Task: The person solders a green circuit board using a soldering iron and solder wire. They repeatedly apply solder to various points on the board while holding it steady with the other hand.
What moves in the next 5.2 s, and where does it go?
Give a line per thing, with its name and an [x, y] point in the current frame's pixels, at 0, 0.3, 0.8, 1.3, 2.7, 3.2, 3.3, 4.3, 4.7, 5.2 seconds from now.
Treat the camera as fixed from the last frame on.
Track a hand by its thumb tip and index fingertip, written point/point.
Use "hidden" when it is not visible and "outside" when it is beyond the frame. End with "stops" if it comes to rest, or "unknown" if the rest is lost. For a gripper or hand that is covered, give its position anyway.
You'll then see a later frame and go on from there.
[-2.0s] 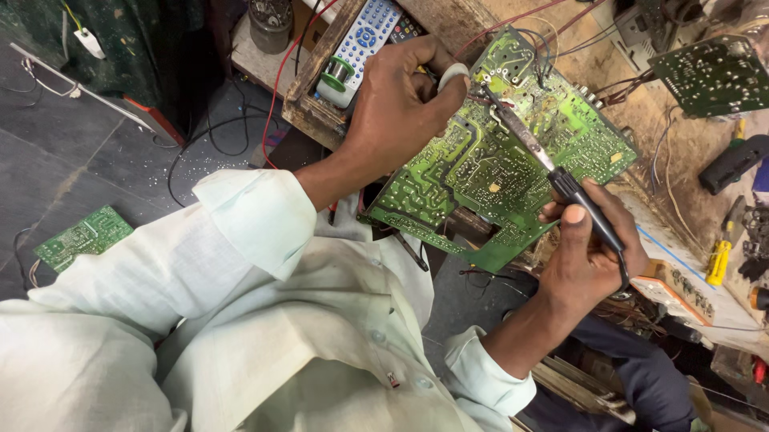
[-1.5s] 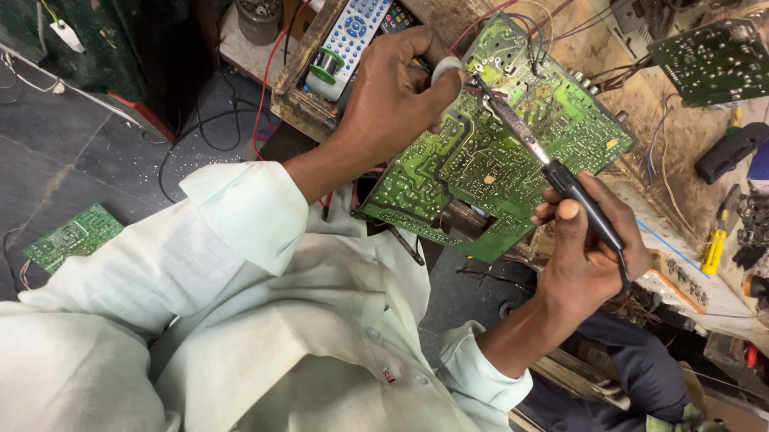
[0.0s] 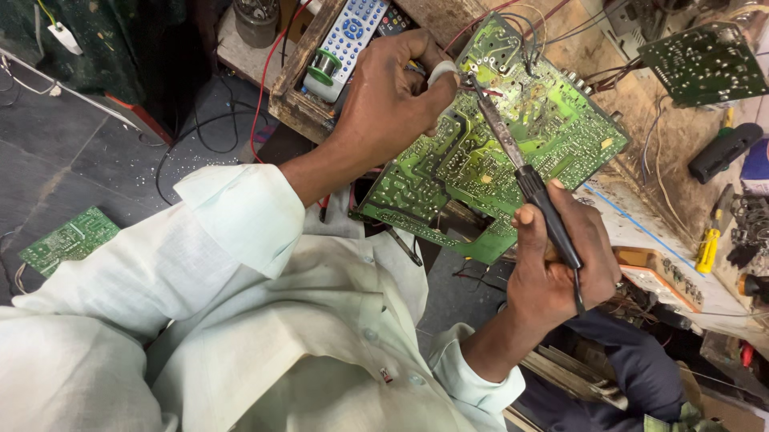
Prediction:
black-handled soldering iron: [523, 168] [519, 166] [527, 168] [532, 171] [437, 123] [532, 166] [575, 170] [556, 180] [641, 209] [675, 223]
small white spool of solder wick: [442, 74] [438, 69] [444, 79] [445, 81] [364, 149] [435, 172] [457, 160] [475, 195] [437, 74] [456, 48]
left hand: [455, 78]/[444, 84] [451, 73]/[440, 80] [450, 84]/[440, 84] [452, 87]/[440, 84] [380, 156]/[365, 153] [450, 178]/[439, 172] [472, 170]/[462, 161] [489, 209]/[496, 196] [450, 77]/[444, 66] unknown
right hand: [528, 203]/[558, 189] [523, 205]/[558, 185] [540, 208]/[567, 187] [543, 211]/[568, 192] [409, 185]/[433, 161] [485, 208]/[529, 207] [510, 213]/[563, 209] [524, 215]/[540, 221] [574, 261]/[627, 275] [586, 260]/[653, 284]

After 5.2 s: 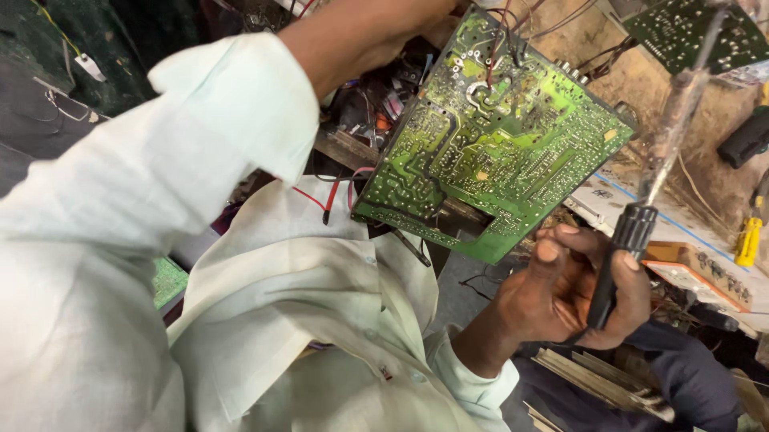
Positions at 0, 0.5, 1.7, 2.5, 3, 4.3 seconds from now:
black-handled soldering iron: [649, 199] [567, 206] [493, 171] [494, 171] [490, 170] [487, 168]
small white spool of solder wick: [411, 44] [430, 20] [408, 81] stops
right hand: [561, 246]/[632, 266] [571, 278]/[616, 245] [504, 214]/[527, 191] [506, 209]/[527, 187] [500, 209]/[523, 188] [496, 202]/[521, 185]

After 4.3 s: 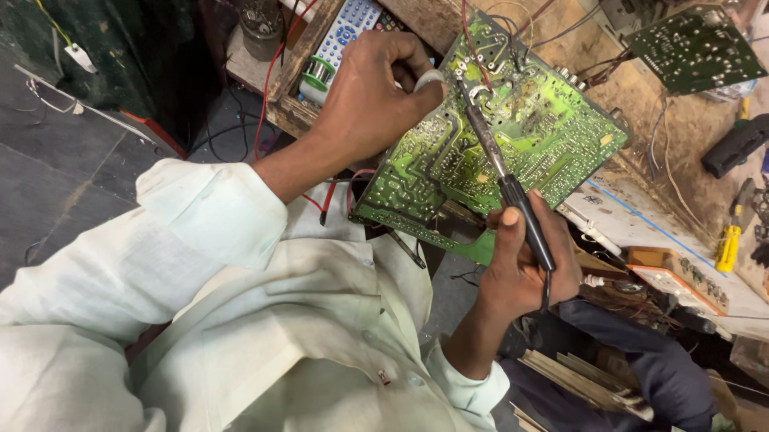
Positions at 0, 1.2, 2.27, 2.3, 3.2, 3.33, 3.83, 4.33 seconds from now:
black-handled soldering iron: [506, 175] [512, 178] [512, 178] [511, 178] [442, 225] [491, 217] [559, 220] [682, 297]
small white spool of solder wick: [430, 86] [437, 92] [432, 99] [431, 100] [226, 155] [260, 142] [483, 235] [611, 289]
left hand: [441, 84]/[424, 84] [447, 93]/[428, 91] [441, 97]/[425, 91] [441, 97]/[424, 91] [225, 169]/[221, 156] [263, 147]/[259, 135] [496, 243]/[482, 238] [623, 303]/[619, 295]
right hand: [515, 210]/[538, 193] [518, 214]/[546, 195] [523, 220]/[548, 197] [522, 221]/[548, 198] [486, 269]/[523, 240] [511, 226]/[461, 226] [509, 251]/[560, 255] [643, 319]/[669, 332]

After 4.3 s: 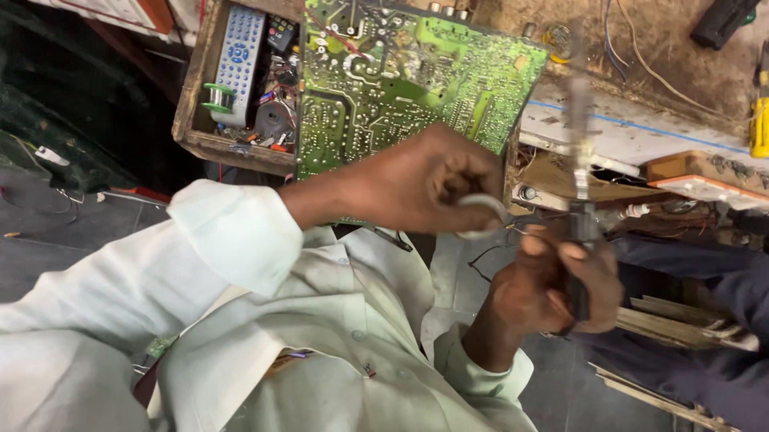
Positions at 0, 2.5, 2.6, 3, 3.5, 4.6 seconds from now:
black-handled soldering iron: [582, 198] [659, 147] [679, 166] [526, 162] [390, 142] [381, 143]
small white spool of solder wick: [481, 216] hidden hidden [291, 97] [282, 90] [287, 91]
right hand: [544, 238]/[580, 245] [691, 188]/[681, 171] [700, 214]/[698, 192] [562, 215]/[586, 189] [416, 185]/[439, 153] [403, 187]/[425, 154]

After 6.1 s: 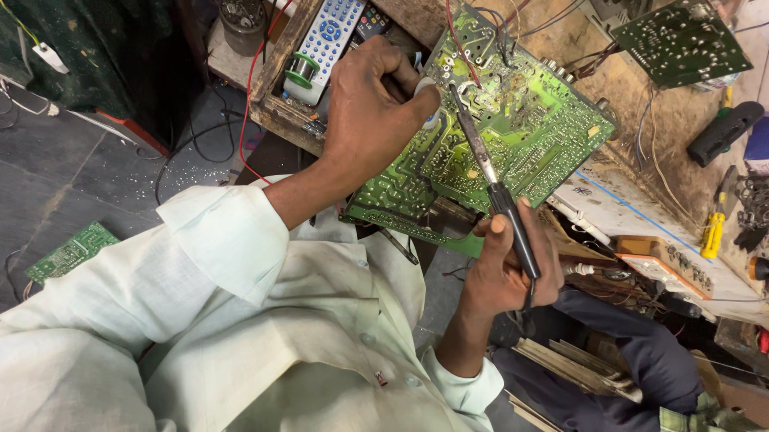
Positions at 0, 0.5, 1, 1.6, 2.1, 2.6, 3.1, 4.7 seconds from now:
black-handled soldering iron: [495, 184] [493, 181] [500, 180] [502, 180] [503, 182] [506, 176] [508, 177] [431, 187]
left hand: [431, 91]/[405, 102] [429, 93]/[404, 103] [431, 94]/[401, 94] [435, 102]/[413, 101] [436, 105]/[414, 105] [438, 99]/[413, 104] [440, 101]/[418, 102] [173, 199]/[168, 192]
right hand: [502, 221]/[526, 199] [504, 216]/[528, 198] [514, 218]/[533, 197] [517, 217]/[537, 196] [519, 216]/[536, 198] [518, 212]/[542, 190] [522, 214]/[545, 193] [468, 244]/[494, 204]

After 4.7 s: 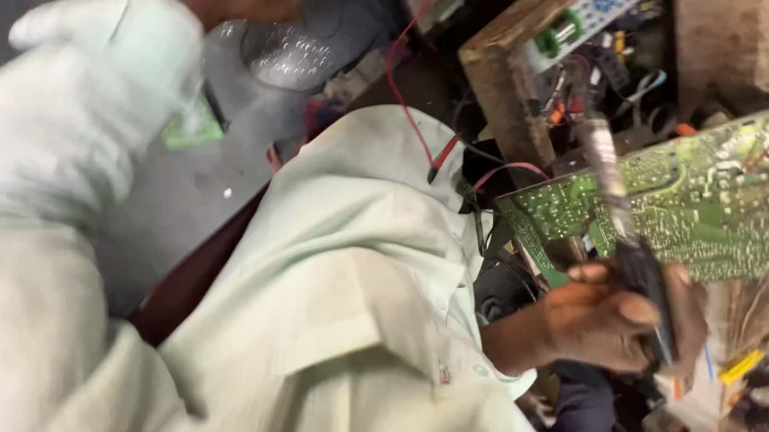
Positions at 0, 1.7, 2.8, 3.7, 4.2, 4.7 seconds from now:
black-handled soldering iron: [630, 238] outside [751, 323] [745, 311] [764, 314] [761, 311]
left hand: [304, 54]/[302, 43] outside [768, 174]/[742, 171] outside/[748, 174] stops
right hand: [650, 329]/[689, 300] outside [740, 368]/[763, 356] [730, 357]/[758, 346] [757, 359]/outside [761, 359]/outside

